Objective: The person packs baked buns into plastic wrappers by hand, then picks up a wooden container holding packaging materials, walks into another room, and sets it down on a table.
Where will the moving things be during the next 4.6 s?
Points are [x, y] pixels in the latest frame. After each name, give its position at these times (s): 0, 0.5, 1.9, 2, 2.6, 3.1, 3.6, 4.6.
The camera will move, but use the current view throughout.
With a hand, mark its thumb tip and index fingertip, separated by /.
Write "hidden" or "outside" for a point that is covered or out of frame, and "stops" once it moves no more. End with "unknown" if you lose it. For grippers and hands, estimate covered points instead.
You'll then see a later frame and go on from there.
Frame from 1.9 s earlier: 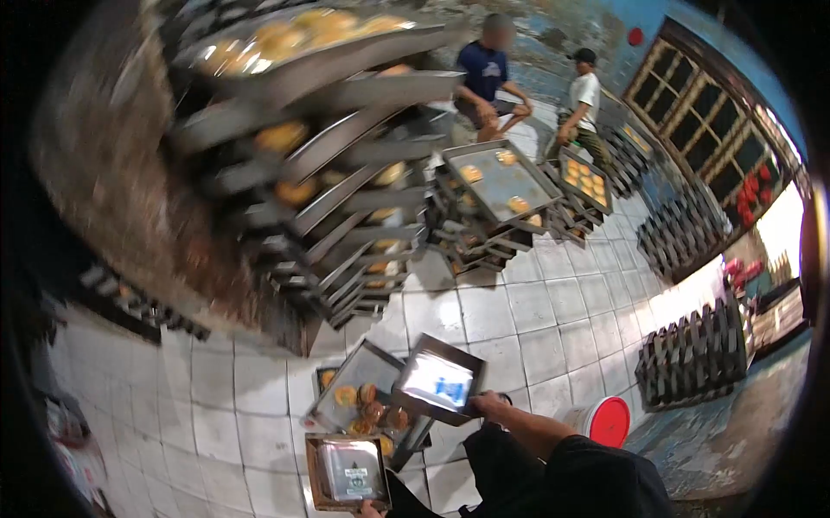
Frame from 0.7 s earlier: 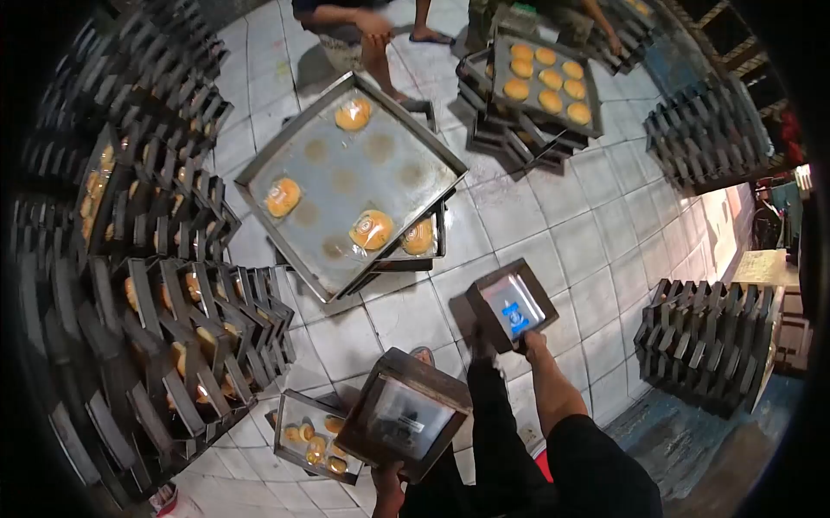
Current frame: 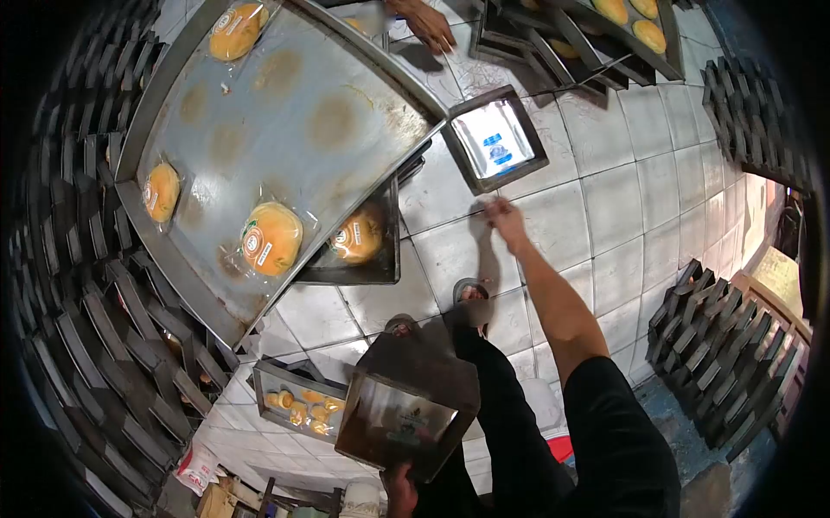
wooden box of green-label wrappers: [407, 408] [423, 386] [351, 460] [356, 461] [355, 505] [287, 503] [227, 484] [415, 137]
stack of baking trays topped with three wrapped buns: [272, 162] [301, 175] [484, 329] [499, 330] [545, 396] stops
left hand: [413, 469]/[405, 457] [440, 448]/[432, 437] [376, 491]/[380, 491] [381, 493]/[384, 491] outside outside [244, 504]/[241, 495] [309, 174]/[308, 175]
right hand: [487, 210]/[486, 199] [425, 198]/[418, 183] [531, 392]/[535, 380] [536, 402]/[539, 390] [546, 459]/[552, 448] [481, 510]/[484, 501] outside/[463, 515] [364, 476]/[373, 466]

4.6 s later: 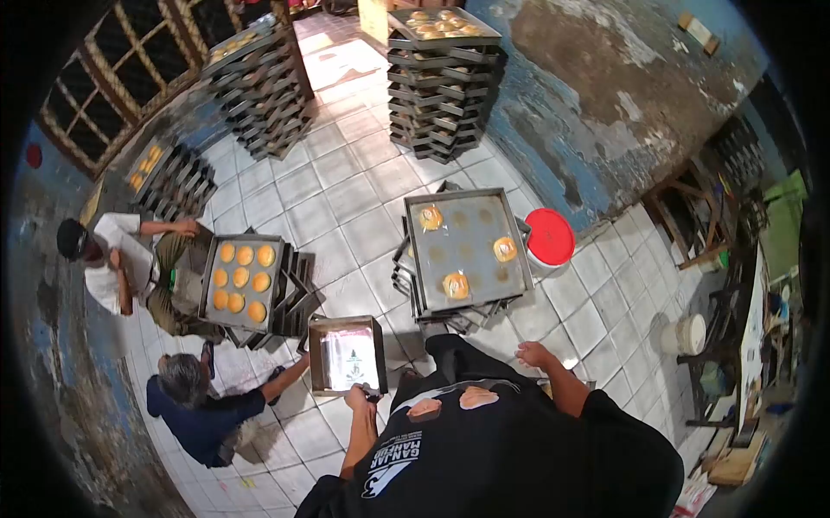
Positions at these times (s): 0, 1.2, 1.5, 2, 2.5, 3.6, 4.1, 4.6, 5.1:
wooden box of green-label wrappers: [346, 356] [417, 169] [459, 180] [568, 263] [651, 334] [709, 455] [696, 510] outside hidden
left hand: [360, 384]/[360, 385] [391, 171]/[389, 165] [428, 164]/[431, 160] [559, 231]/[562, 225] [661, 304]/[662, 299] [722, 439]/[721, 439] [709, 498]/[707, 500] unknown
right hand: [513, 353]/[516, 349] [446, 173]/[449, 182] [476, 199]/[482, 209] [567, 292]/[570, 295] [645, 354]/[641, 358] [704, 464]/[699, 468] [696, 511]/[693, 512] unknown

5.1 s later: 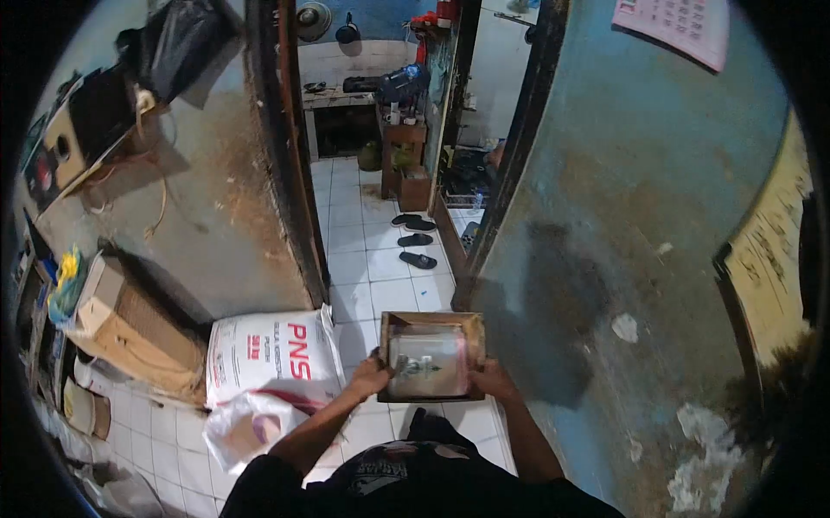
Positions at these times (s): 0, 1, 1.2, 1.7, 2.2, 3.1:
wooden box of green-label wrappers: [432, 356] [379, 168] [385, 170] [401, 158] [416, 161] [418, 166]
left hand: [391, 369]/[381, 352] [362, 169]/[358, 171] [369, 168]/[365, 169] [390, 154]/[384, 155] [391, 167]/[389, 169] [369, 176]/[371, 179]
right hand: [469, 370]/[473, 370] [400, 158]/[402, 163] [409, 155]/[417, 156] [401, 162]/[400, 165] [417, 162]/[419, 164] [409, 171]/[412, 178]

